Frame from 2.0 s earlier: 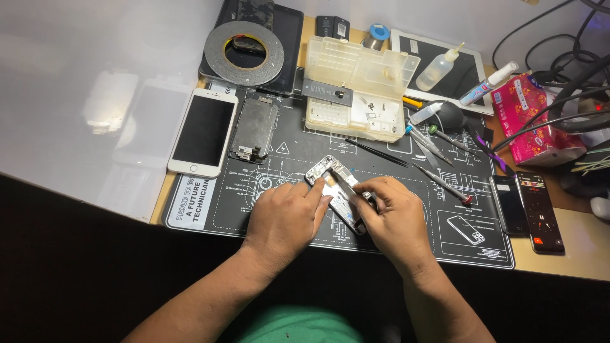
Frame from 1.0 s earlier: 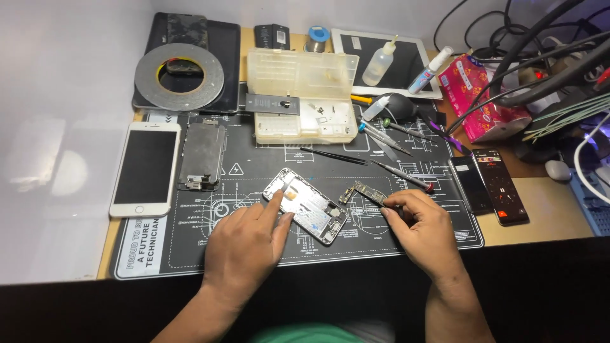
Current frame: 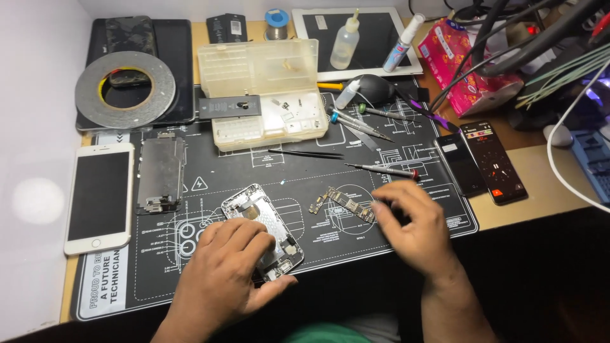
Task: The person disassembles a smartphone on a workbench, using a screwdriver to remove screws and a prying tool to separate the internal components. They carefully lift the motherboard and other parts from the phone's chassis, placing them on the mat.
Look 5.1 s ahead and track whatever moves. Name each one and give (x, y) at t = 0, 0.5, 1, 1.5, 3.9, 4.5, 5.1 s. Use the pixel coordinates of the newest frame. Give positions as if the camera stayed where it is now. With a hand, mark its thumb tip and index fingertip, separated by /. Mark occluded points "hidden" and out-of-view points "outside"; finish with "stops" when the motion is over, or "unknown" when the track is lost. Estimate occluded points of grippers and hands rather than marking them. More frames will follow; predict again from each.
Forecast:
red-capped screwdriver: (384, 170) (396, 160) (368, 146) (400, 123) (363, 135) stops
black phone battery: (230, 106) (230, 106) (230, 106) (230, 106) (230, 106) (227, 109) (211, 98)
flat metal prying tool: (362, 136) (362, 136) (362, 136) (375, 119) hidden hidden hidden
left hand: (293, 282)/(267, 254) (287, 285)/(273, 262) (284, 287)/(274, 264) (285, 288)/(272, 264) outside (216, 124)/(214, 97) (197, 113)/(190, 89)
right hand: (375, 205)/(373, 197) (398, 167)/(403, 163) (367, 151)/(375, 143) (388, 125)/(394, 140) (363, 146)/(371, 144) stops

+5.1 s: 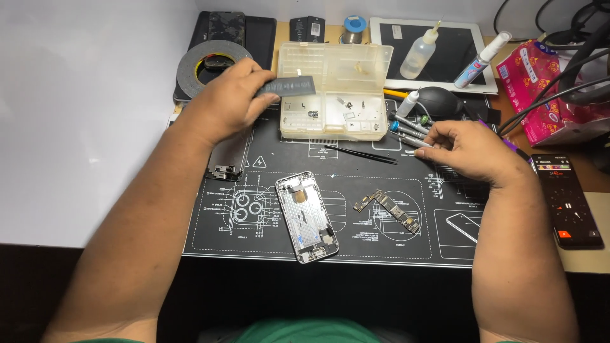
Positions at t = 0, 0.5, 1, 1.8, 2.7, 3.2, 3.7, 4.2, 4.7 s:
silver phone chassis: (307, 217) (307, 217) (307, 217) (309, 215) (303, 203) (304, 200) (304, 200) (318, 221) (322, 222)
red-capped screwdriver: (419, 144) (418, 143) (417, 143) (425, 139) (426, 151) (427, 159) stops
black phone battery: (287, 87) (284, 82) (292, 97) stops
black tweezers: (361, 153) (361, 153) (361, 153) (361, 153) (343, 101) (307, 97) (322, 96) (382, 176) (359, 206)
left hand: (275, 97)/(272, 75) (272, 94)/(271, 73) (285, 105)/(284, 77) (308, 214)/(281, 196) (305, 231)/(288, 181) (305, 230)/(285, 184) (308, 231)/(284, 181) (317, 253)/(308, 204) (293, 190)/(294, 170)
right hand: (418, 154)/(428, 155) (418, 153)/(429, 155) (417, 154)/(429, 156) (420, 145)/(422, 138) (324, 108)/(329, 106) (294, 107)/(296, 111) (308, 104)/(308, 107) (368, 174)/(372, 178) (338, 196)/(342, 196)

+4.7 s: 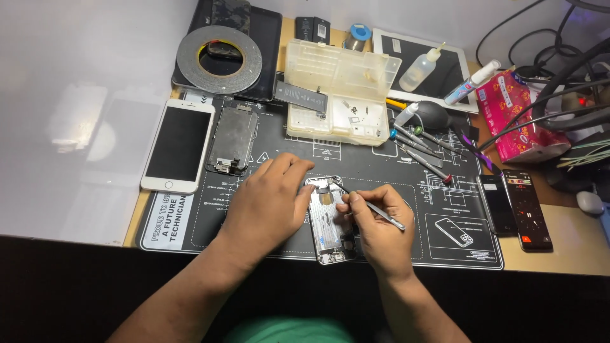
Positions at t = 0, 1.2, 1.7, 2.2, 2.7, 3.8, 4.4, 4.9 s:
black tweezers: (369, 206) (360, 207) (364, 209) (363, 208) (362, 208) (407, 212) (410, 193) (415, 197)
left hand: (310, 187)/(311, 167) (318, 193)/(324, 188) stops
right hand: (351, 195)/(352, 195) (342, 204)/(344, 201) (350, 198)/(354, 196) (344, 202)/(348, 200) (345, 199)/(347, 197) (393, 200)/(402, 199) (425, 210)/(410, 198) (424, 165)/(425, 160)

